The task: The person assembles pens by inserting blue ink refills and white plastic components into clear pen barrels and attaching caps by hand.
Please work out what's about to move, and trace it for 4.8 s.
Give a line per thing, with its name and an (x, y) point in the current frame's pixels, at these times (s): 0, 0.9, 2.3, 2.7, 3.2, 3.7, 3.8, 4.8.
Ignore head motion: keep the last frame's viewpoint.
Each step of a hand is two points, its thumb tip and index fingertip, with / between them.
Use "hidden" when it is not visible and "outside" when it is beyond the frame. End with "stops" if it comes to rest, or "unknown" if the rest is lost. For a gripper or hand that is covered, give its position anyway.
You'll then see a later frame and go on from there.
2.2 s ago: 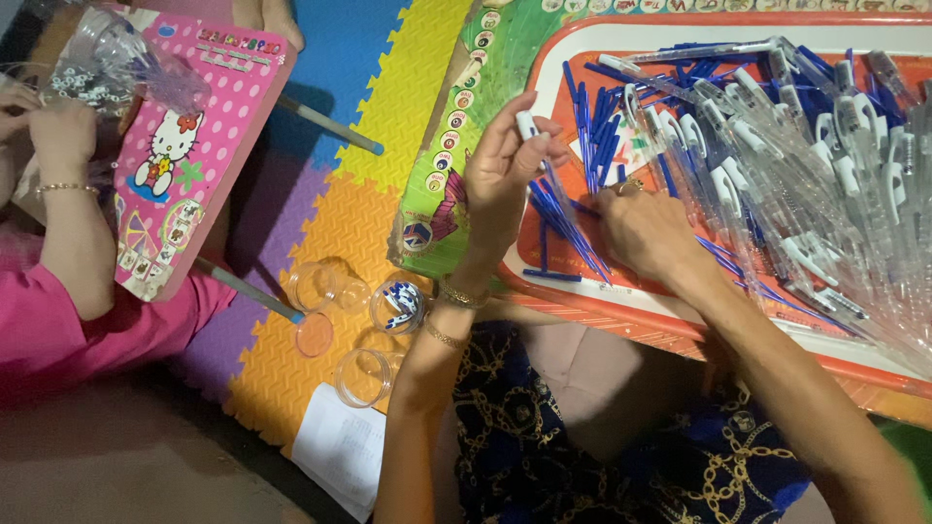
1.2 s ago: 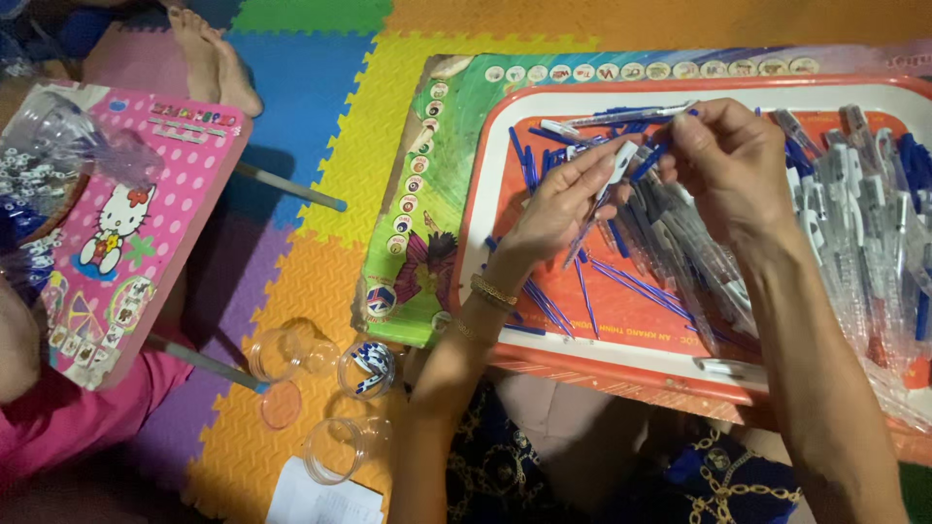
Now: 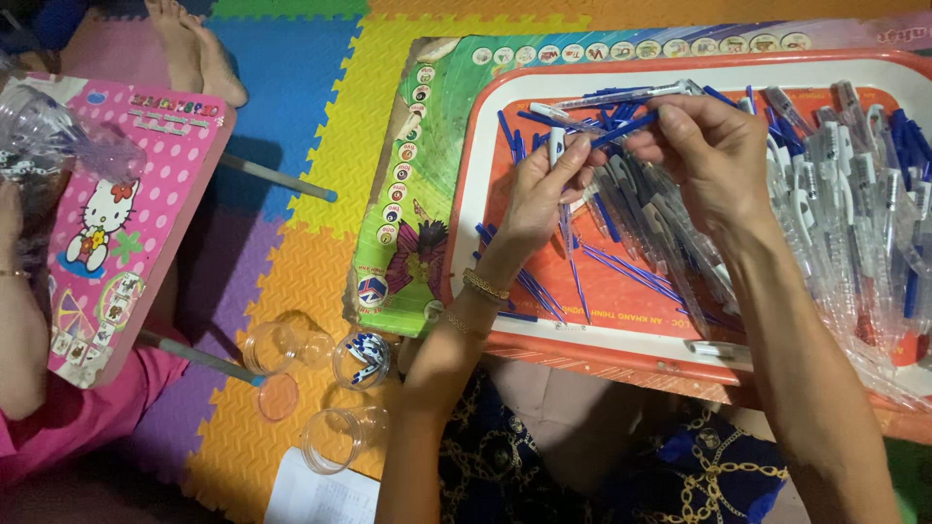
clear pen barrel with white clip: (559, 178) (578, 187) (605, 190) (605, 197) (592, 190) (519, 185) (385, 196) (313, 369)
short blue plastic tube: (626, 128) (648, 118) (639, 147) (640, 150) hidden hidden hidden hidden
left hand: (584, 145)/(595, 142) (585, 151)/(615, 136) (610, 179)/(629, 168) (610, 179)/(633, 171) (595, 165)/(616, 165) (508, 165)/(497, 94) (382, 186)/(348, 128) (320, 359)/(280, 353)
right hand: (660, 112)/(650, 106) (695, 92)/(688, 84) (660, 120)/(645, 107) (661, 121)/(662, 112) (628, 149)/(621, 136) (656, 124)/(653, 97) (677, 112)/(651, 117) (596, 244)/(593, 245)

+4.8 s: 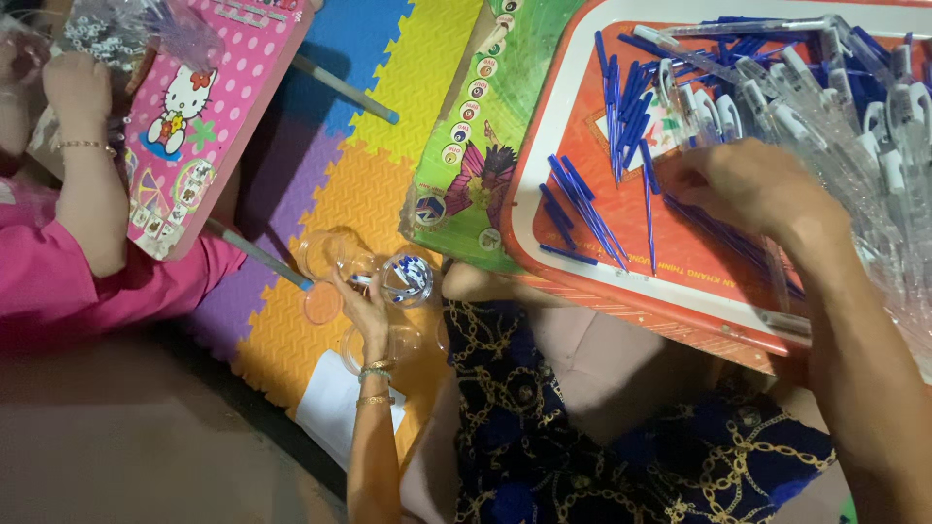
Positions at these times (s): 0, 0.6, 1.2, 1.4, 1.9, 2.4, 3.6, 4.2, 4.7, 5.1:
thin blue ink refill: (648, 211) (648, 211) (648, 211) (648, 211) (629, 149) (608, 84) (629, 88) (679, 83) (799, 16) (814, 11)
left hand: (372, 273)/(336, 261) (457, 184)/(460, 184) (671, 132)/(680, 125) (667, 193)/(636, 177) (608, 204)/(633, 181) (604, 101)/(609, 64) (621, 89)/(627, 47) (664, 107)/(673, 74) (696, 118)/(695, 71) (682, 106)/(679, 65)
right hand: (685, 195)/(680, 197) (681, 201)/(680, 199) (715, 135)/(715, 104) (731, 122)/(723, 99) (721, 119)/(712, 113) (693, 143)/(682, 140) (669, 156)/(654, 141) (662, 154)/(661, 144) (735, 91)/(741, 101) (749, 84)/(755, 87)

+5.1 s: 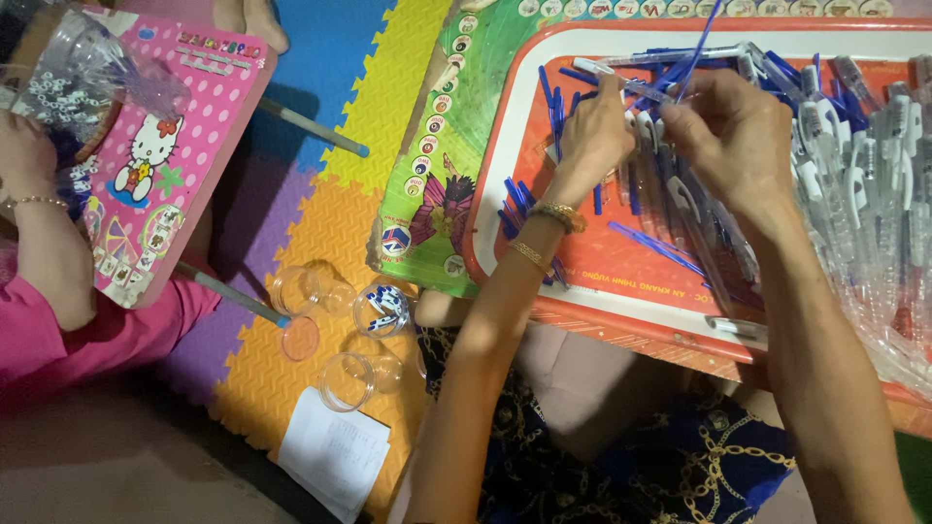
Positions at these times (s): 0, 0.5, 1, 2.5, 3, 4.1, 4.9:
thin blue ink refill: (702, 44) (819, 19) (768, 33) hidden hidden hidden hidden
clear pen barrel with white clip: hidden (670, 131) (676, 139) (654, 137) (634, 122) (626, 118) (614, 114)
short blue plastic tube: (597, 196) (597, 196) (597, 196) hidden hidden hidden (640, 104)
left hand: (622, 127)/(616, 89) (665, 149)/(680, 94) (672, 150)/(692, 100) (655, 151)/(666, 96) (636, 133)/(646, 82) (626, 130)/(633, 79) (615, 124)/(626, 83)
right hand: (671, 106)/(676, 108) (779, 36)/(775, 41) (747, 49)/(742, 54) (720, 66)/(689, 69) (607, 191)/(615, 184) (596, 202)/(596, 202) (651, 123)/(636, 123)

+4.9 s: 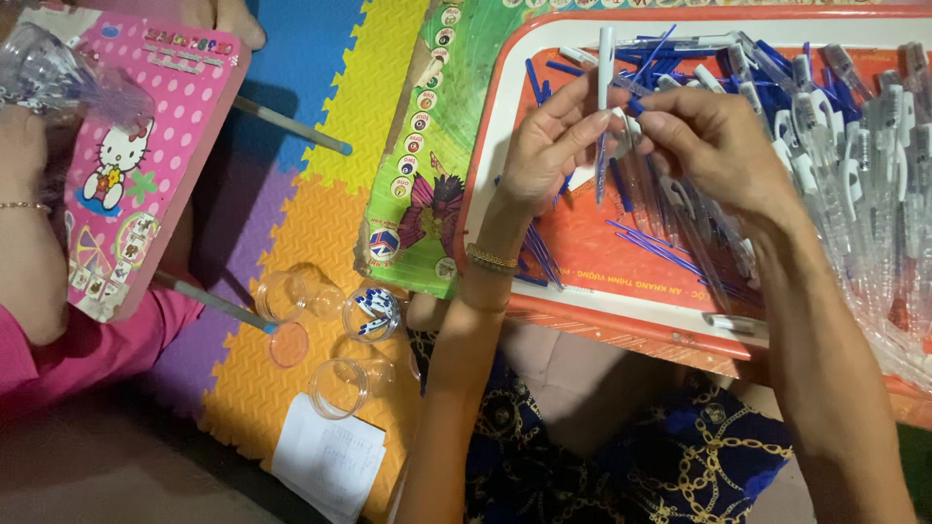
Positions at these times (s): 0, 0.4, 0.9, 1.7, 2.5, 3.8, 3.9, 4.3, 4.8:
clear pen barrel with white clip: (603, 111) (605, 114) (619, 125) (608, 114) (615, 117) (651, 156) stops
short blue plastic tube: (636, 108) (659, 120) (673, 114) (655, 102) (678, 104) (749, 69) (748, 69) (739, 76) (726, 73)
left hand: (604, 121)/(615, 78) (609, 123)/(620, 77) (623, 138)/(636, 92) (614, 118)/(614, 73) (621, 126)/(622, 80) (650, 173)/(668, 127) stops
right hand: (641, 120)/(626, 119) (659, 116)/(638, 102) (657, 111)/(663, 102) (699, 75)/(667, 69) (679, 120)/(672, 82) (762, 42)/(798, 28) (757, 43)/(797, 32) (726, 54)/(757, 34) (715, 56)/(754, 42)

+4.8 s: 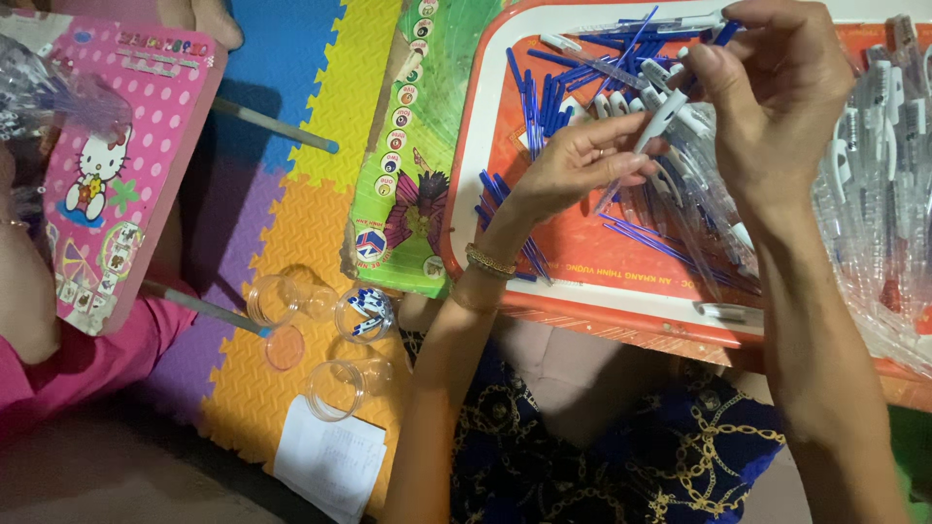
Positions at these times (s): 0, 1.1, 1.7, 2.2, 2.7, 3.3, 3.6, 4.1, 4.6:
clear pen barrel with white clip: (641, 148) (625, 151) (640, 145) (613, 137) (625, 142) stops
short blue plastic tube: (708, 54) hidden hidden hidden hidden (677, 82) (683, 78) hidden hidden
left hand: (636, 160)/(656, 113) (634, 150)/(647, 102) (642, 143)/(666, 119) (625, 121)/(649, 122) stops
right hand: (696, 37)/(735, 20) (646, 78)/(670, 66) (684, 43)/(689, 52) (668, 58)/(663, 70) (674, 53)/(675, 61) (699, 38)/(697, 55) (705, 31)/(702, 45) (675, 62)/(671, 77) (671, 52)/(676, 59)

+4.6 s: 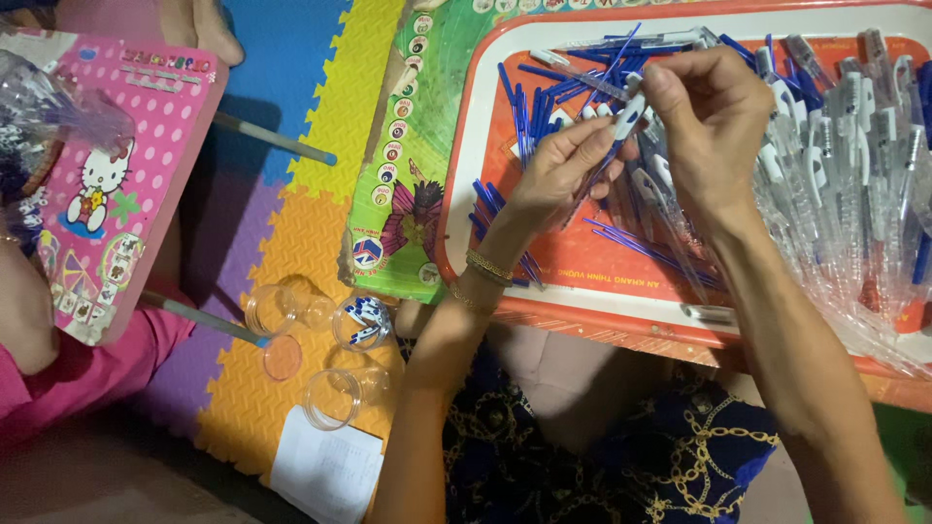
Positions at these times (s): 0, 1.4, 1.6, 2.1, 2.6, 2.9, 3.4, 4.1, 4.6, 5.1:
clear pen barrel with white clip: (609, 153) (496, 144) (318, 181) (322, 320) hidden hidden hidden hidden hidden hidden
left hand: (612, 136)/(635, 128) (497, 154)/(475, 69) (313, 165)/(290, 128) (326, 310)/(304, 305) (322, 287)/(300, 276) (451, 197)/(461, 190) (572, 193)/(589, 181) (582, 204)/(574, 195) (576, 178)/(588, 171) (571, 174)/(584, 173)
right hand: (652, 66)/(657, 72) (679, 55)/(668, 42) (699, 47)/(656, 58) (604, 174)/(604, 167) (603, 186)/(607, 190) (605, 221)/(612, 212) (604, 220)/(612, 206) (610, 125)/(613, 101) (627, 166)/(623, 170) (612, 189)/(604, 174)

